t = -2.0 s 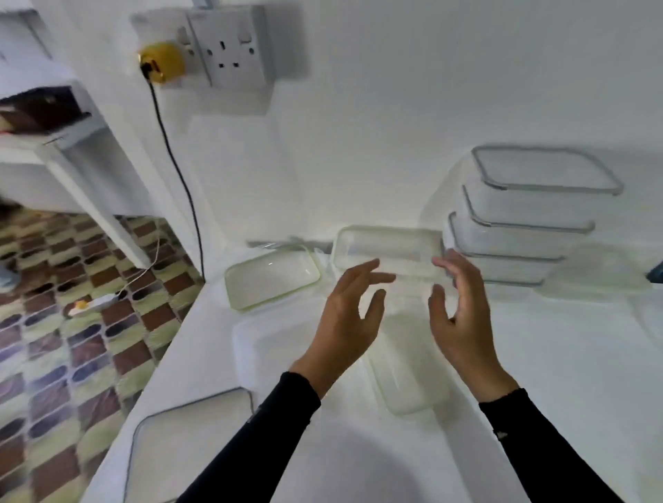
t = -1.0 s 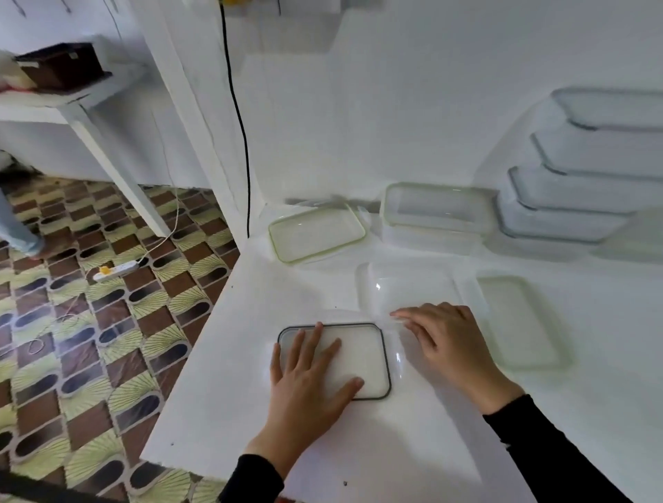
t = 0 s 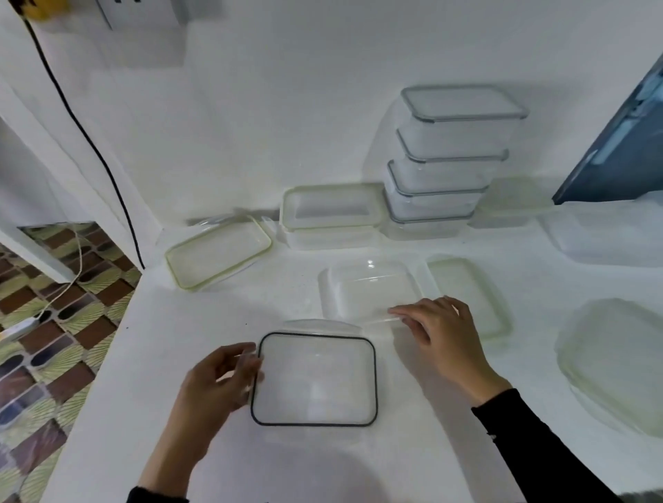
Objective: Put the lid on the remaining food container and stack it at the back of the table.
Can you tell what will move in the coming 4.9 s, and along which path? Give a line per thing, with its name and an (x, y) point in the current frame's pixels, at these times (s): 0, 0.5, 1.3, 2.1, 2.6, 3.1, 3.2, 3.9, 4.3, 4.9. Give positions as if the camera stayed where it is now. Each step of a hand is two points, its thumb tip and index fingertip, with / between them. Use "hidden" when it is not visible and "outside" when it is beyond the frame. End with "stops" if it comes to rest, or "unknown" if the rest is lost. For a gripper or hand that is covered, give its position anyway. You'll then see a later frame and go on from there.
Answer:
grey-rimmed clear lid: (315, 380) (411, 288) (439, 292) (430, 294) (436, 290) (434, 288) (433, 287) (434, 288) (434, 301) (433, 306)
clear rectangular container base: (371, 291) (371, 291) (371, 291) (382, 311) (379, 307) (377, 309) (376, 310) (375, 307) (374, 309) (370, 311)
left hand: (254, 358)/(256, 350) (324, 285)/(326, 263) (390, 296)/(358, 285) (374, 296)/(356, 291) (410, 304)/(407, 286) (424, 330)/(411, 290) (423, 330)/(411, 291) (423, 327)/(412, 292) (419, 315)/(408, 297) (433, 353)/(418, 317)
right hand: (407, 320)/(392, 311) (501, 270)/(472, 297) (467, 277)/(469, 256) (467, 291)/(469, 280) (455, 311)/(441, 292) (445, 326)/(433, 300) (444, 325)/(432, 301) (449, 288)/(434, 287) (447, 284)/(425, 279) (439, 361)/(431, 321)

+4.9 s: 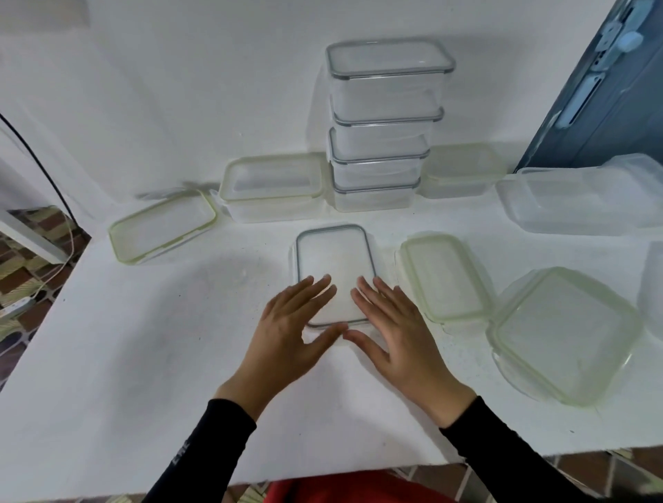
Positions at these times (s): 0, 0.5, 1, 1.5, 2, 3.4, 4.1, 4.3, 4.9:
grey-rimmed clear lid: (336, 274) (337, 271) (337, 261) (337, 260) (341, 269) (332, 274) (328, 264) stops
left hand: (341, 322)/(334, 286) (343, 330)/(331, 285) (340, 326)/(331, 276) (327, 321)/(331, 277) (325, 310)/(335, 287) (325, 313)/(337, 280) (324, 326)/(316, 283) (324, 323)/(316, 284) (315, 316)/(316, 283)
right hand: (346, 329)/(350, 291) (353, 328)/(348, 293) (353, 330)/(349, 283) (353, 339)/(353, 290) (384, 271)/(361, 258) (369, 274)/(356, 268) (338, 320)/(326, 298) (338, 318)/(326, 297) (338, 309)/(333, 290)

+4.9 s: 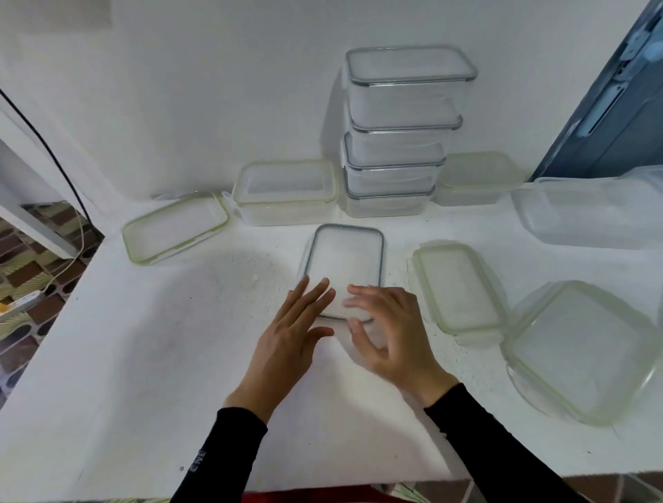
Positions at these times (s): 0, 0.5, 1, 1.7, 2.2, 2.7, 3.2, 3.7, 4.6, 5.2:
grey-rimmed clear lid: (344, 270) (340, 265) outside (418, 6) stops
clear rectangular container base: (344, 283) (343, 280) (412, 41) (413, 49) stops
small green-rimmed lid: (460, 288) (460, 288) (460, 288) (460, 288) (460, 288) (460, 288) (460, 288) (460, 288) (479, 254) (423, 289)
small clear container base: (648, 185) (648, 185) (648, 185) (648, 185) (648, 185) outside (457, 255) (377, 289) (379, 286) (405, 301)
large clear container base with wide rim: (580, 212) (580, 212) (580, 212) (580, 212) (580, 212) (587, 207) (327, 271) (252, 281) stops
left hand: (328, 324)/(330, 290) (338, 315)/(284, 268) (395, 37)/outside (439, 157)/(456, 142) (560, 243)/(559, 217) (531, 234)/(537, 228) (280, 319)/(286, 309) (201, 321)/(201, 313) (352, 321)/(364, 309) (378, 279)/(358, 276)
right hand: (352, 318)/(347, 299) (361, 301)/(391, 242) (451, 35)/outside (514, 193)/(533, 148) outside outside (511, 233)/(480, 252) (428, 253)/(410, 297) (452, 277)/(503, 246) (461, 340)/(414, 277)

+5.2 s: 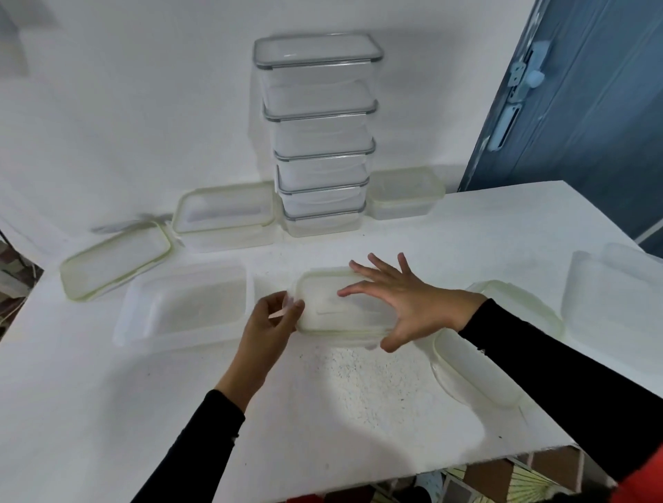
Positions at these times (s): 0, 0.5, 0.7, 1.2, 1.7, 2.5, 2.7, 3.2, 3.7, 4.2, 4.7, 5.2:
small clear container base: (337, 314) (353, 315) (352, 316) (354, 313) (349, 313) (348, 309) (348, 309) (345, 309) stops
left hand: (303, 297)/(291, 295) (308, 298)/(294, 288) (311, 304)/(308, 298) (311, 299)/(307, 298) (306, 297)/(289, 291) (348, 331)/(344, 295) (347, 328)/(344, 296) (345, 329)/(343, 297) (336, 317)/(331, 289) (349, 350)/(338, 299) (344, 349)/(334, 304) (322, 349)/(341, 313)
right hand: (383, 347)/(338, 292) (390, 295)/(406, 276) (394, 296)/(406, 284) (396, 291)/(399, 287) (391, 293)/(409, 285) (371, 326)/(360, 298) (371, 325)/(360, 299) (370, 284)/(359, 268) (355, 338)/(354, 306) (351, 344)/(354, 308) (352, 345)/(357, 312) (391, 301)/(361, 290)

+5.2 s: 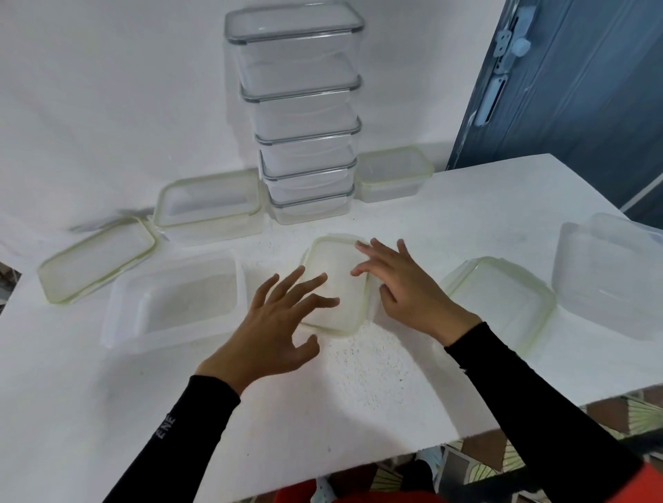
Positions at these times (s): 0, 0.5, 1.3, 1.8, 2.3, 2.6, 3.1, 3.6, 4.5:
small green-rimmed lid: (336, 284) (331, 278) (332, 278) (328, 277) (328, 277) (340, 273) (371, 232) (409, 138) (400, 136)
small clear container base: (336, 296) (332, 293) (332, 292) (329, 290) (329, 291) (340, 286) (371, 249) (407, 157) (397, 159)
large green-rimmed lid: (495, 314) (495, 314) (495, 314) (495, 314) (495, 314) (495, 314) (495, 314) (495, 314) (472, 318)
large clear container base: (610, 276) (610, 276) (610, 276) (610, 276) (610, 276) (610, 276) (610, 276) (610, 276) (589, 288)
left hand: (318, 335)/(335, 298) (334, 325)/(327, 284) (320, 312)/(329, 279) (345, 332)/(325, 273) (335, 327)/(324, 278) (301, 316)/(325, 277) (370, 283)/(341, 226) (393, 176)/(402, 135) (522, 344)/(474, 271)
right hand: (385, 283)/(354, 274) (355, 311)/(347, 289) (357, 305)/(348, 288) (359, 324)/(346, 300) (344, 329)/(345, 307) (363, 271)/(360, 246) (389, 263)/(395, 214) (466, 196)/(470, 162) (555, 306)/(571, 257)

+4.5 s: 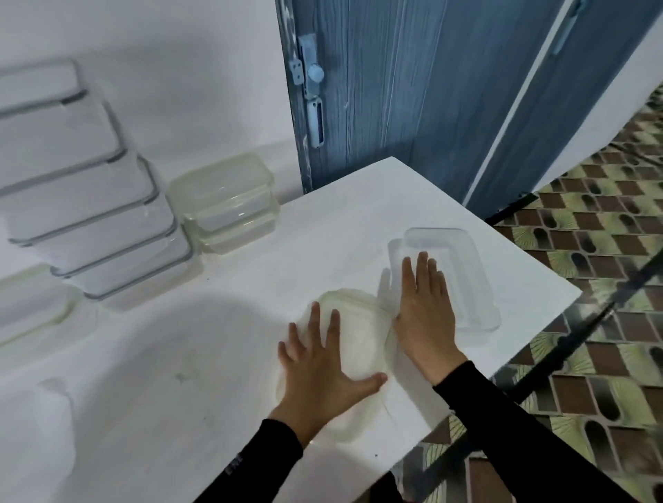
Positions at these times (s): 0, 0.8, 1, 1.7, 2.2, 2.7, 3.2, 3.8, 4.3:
large green-rimmed lid: (338, 361) (167, 369) (151, 355) (217, 303) (264, 296) (260, 294) (257, 294) stops
large clear container base: (445, 280) (316, 301) (295, 306) (283, 292) (274, 305) (270, 309) (269, 309) (265, 311) (264, 311)
left hand: (384, 376)/(331, 307) (209, 389)/(146, 343) (190, 388)/(122, 330) (237, 367)/(188, 288) (264, 339)/(248, 269) (195, 328)/(200, 325) (193, 330)/(167, 318) (263, 341)/(236, 296) (263, 338)/(235, 303)
right hand: (412, 318)/(413, 266) (292, 369)/(330, 302) (287, 326)/(316, 312) (313, 245)/(327, 294) (311, 273)/(323, 280) (300, 276)/(303, 274) (298, 270)/(315, 259) (283, 327)/(268, 296) (280, 325)/(269, 296)

